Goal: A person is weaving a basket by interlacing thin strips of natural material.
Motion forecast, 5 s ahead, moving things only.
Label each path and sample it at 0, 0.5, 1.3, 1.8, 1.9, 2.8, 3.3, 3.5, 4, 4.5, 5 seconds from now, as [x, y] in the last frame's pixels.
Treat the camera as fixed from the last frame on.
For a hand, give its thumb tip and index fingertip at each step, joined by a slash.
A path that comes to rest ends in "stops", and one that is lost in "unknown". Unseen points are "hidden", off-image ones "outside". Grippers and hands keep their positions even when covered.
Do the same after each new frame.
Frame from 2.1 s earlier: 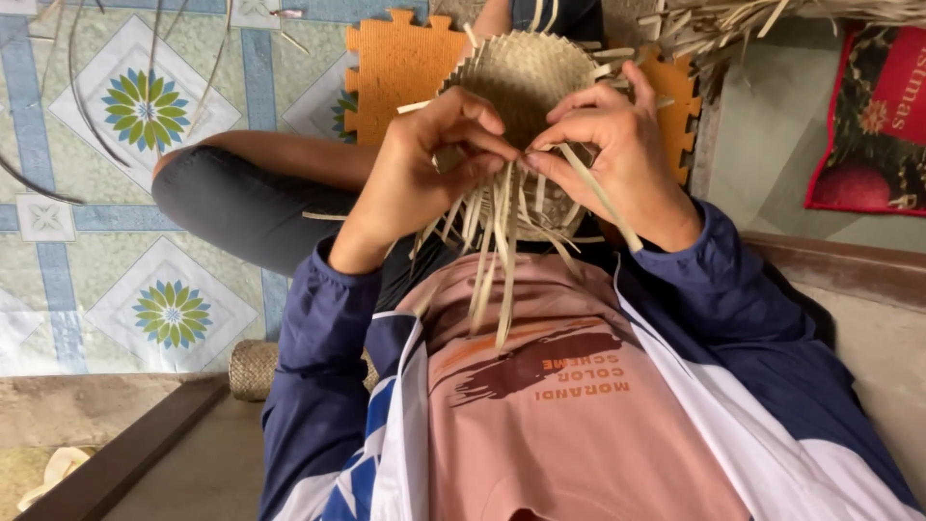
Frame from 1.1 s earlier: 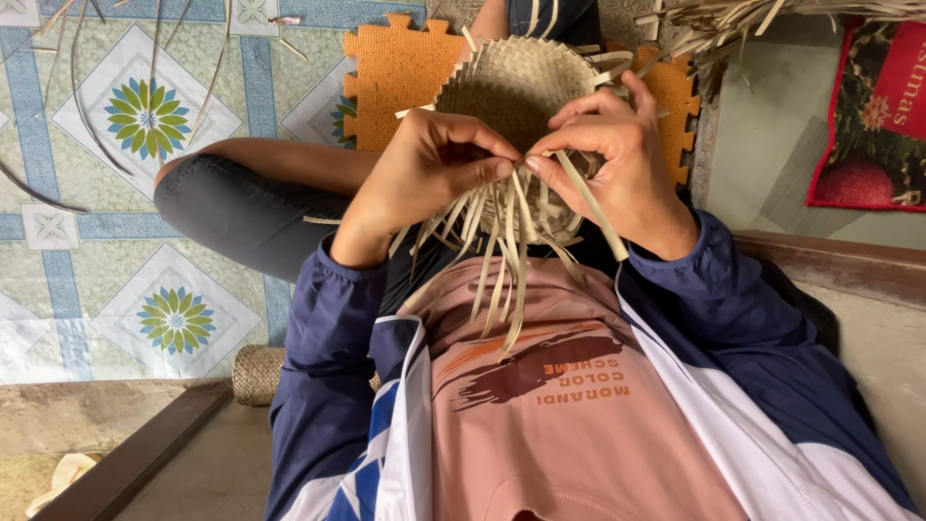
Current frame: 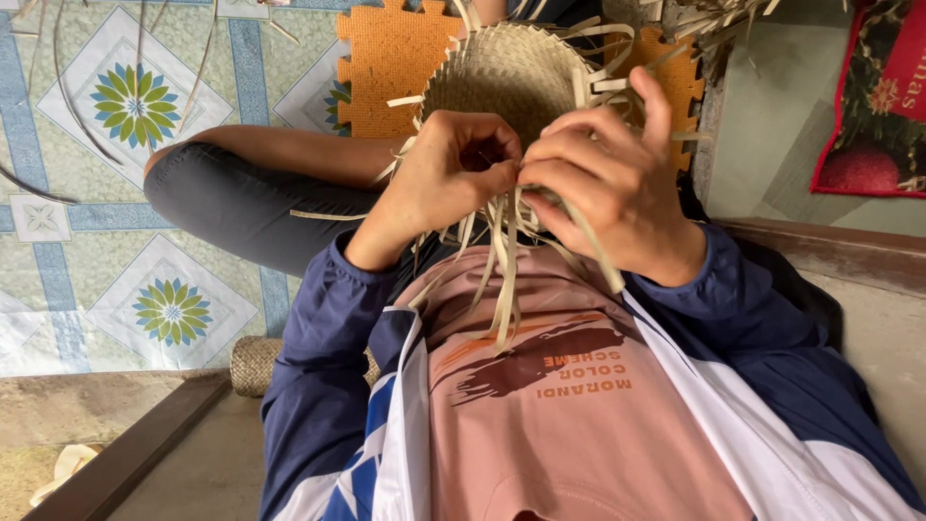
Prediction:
left hand: [512, 174]/[515, 175] [517, 169]/[516, 172] [527, 166]/[532, 164] [522, 158]/[524, 165] [523, 163]/[523, 170] [531, 173]/[527, 177] [525, 182]/[537, 166] [520, 164]/[537, 154] [524, 162]/[517, 169] [524, 165]/[525, 164] [509, 170]/[524, 162]
right hand: [524, 175]/[531, 174] [542, 173]/[530, 170] [546, 137]/[551, 137] [533, 170]/[526, 177] [531, 171]/[523, 181] [554, 168]/[544, 169] [560, 136]/[555, 134] [564, 112]/[572, 141] [524, 211]/[529, 174] [549, 147]/[565, 153] [570, 141]/[568, 148]

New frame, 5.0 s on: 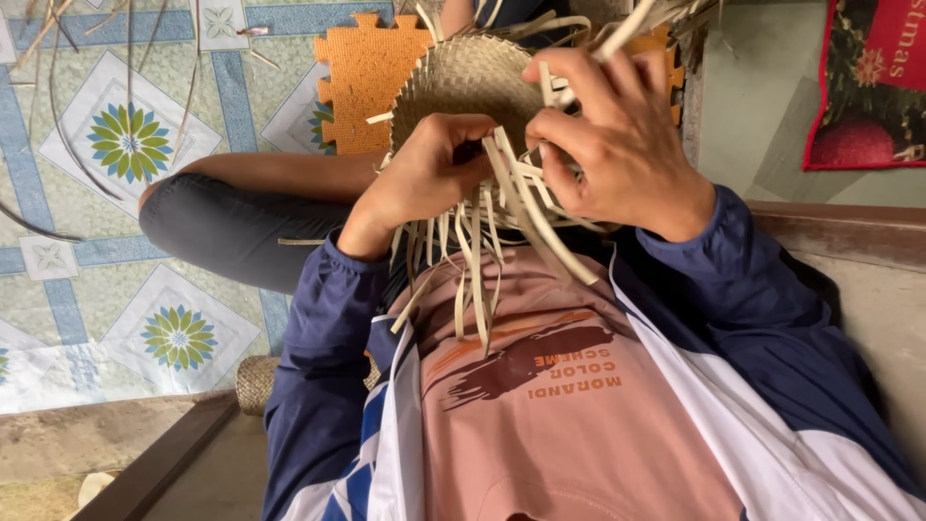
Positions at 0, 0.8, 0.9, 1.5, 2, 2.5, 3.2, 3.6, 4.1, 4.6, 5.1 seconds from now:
left hand: [491, 171]/[505, 162] [487, 177]/[529, 161] [495, 178]/[529, 160] [508, 176]/[550, 150] [490, 183]/[537, 179] [486, 182]/[537, 174] [515, 173]/[530, 172] [520, 162]/[515, 184] [522, 172]/[510, 187] [518, 174]/[511, 181] [506, 175]/[520, 173]
right hand: [548, 137]/[547, 144] [557, 128]/[554, 129] [553, 134]/[562, 135] [563, 134]/[569, 136] [566, 136]/[560, 137] [544, 135]/[554, 137] [526, 221]/[533, 223] [585, 264]/[602, 250] [593, 189]/[575, 194] [539, 180]/[531, 168] [543, 145]/[538, 147]

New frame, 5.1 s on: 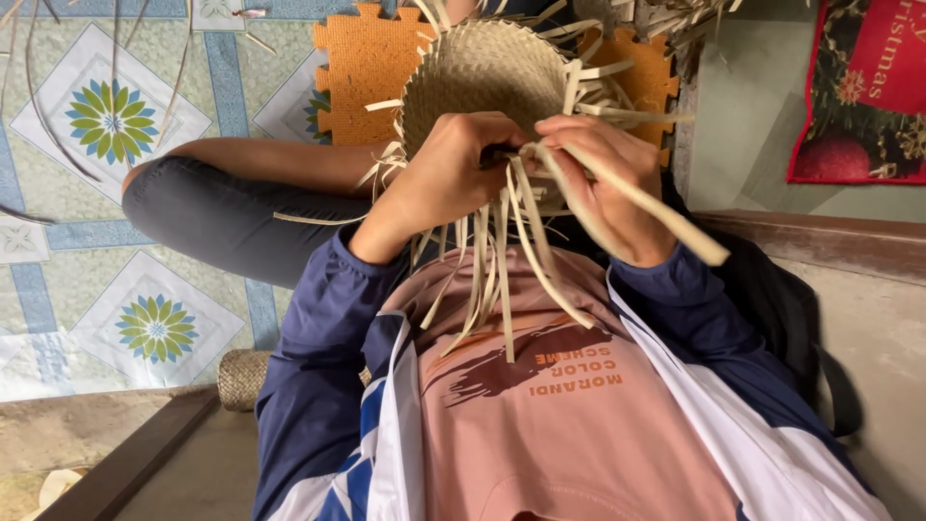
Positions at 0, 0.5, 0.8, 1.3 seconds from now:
left hand: [509, 166]/[524, 165] [511, 170]/[532, 157] [516, 147]/[520, 153] [529, 150]/[521, 160]
right hand: [547, 138]/[543, 139] [548, 150]/[547, 146] [567, 181]/[546, 184] [579, 151]/[567, 108]

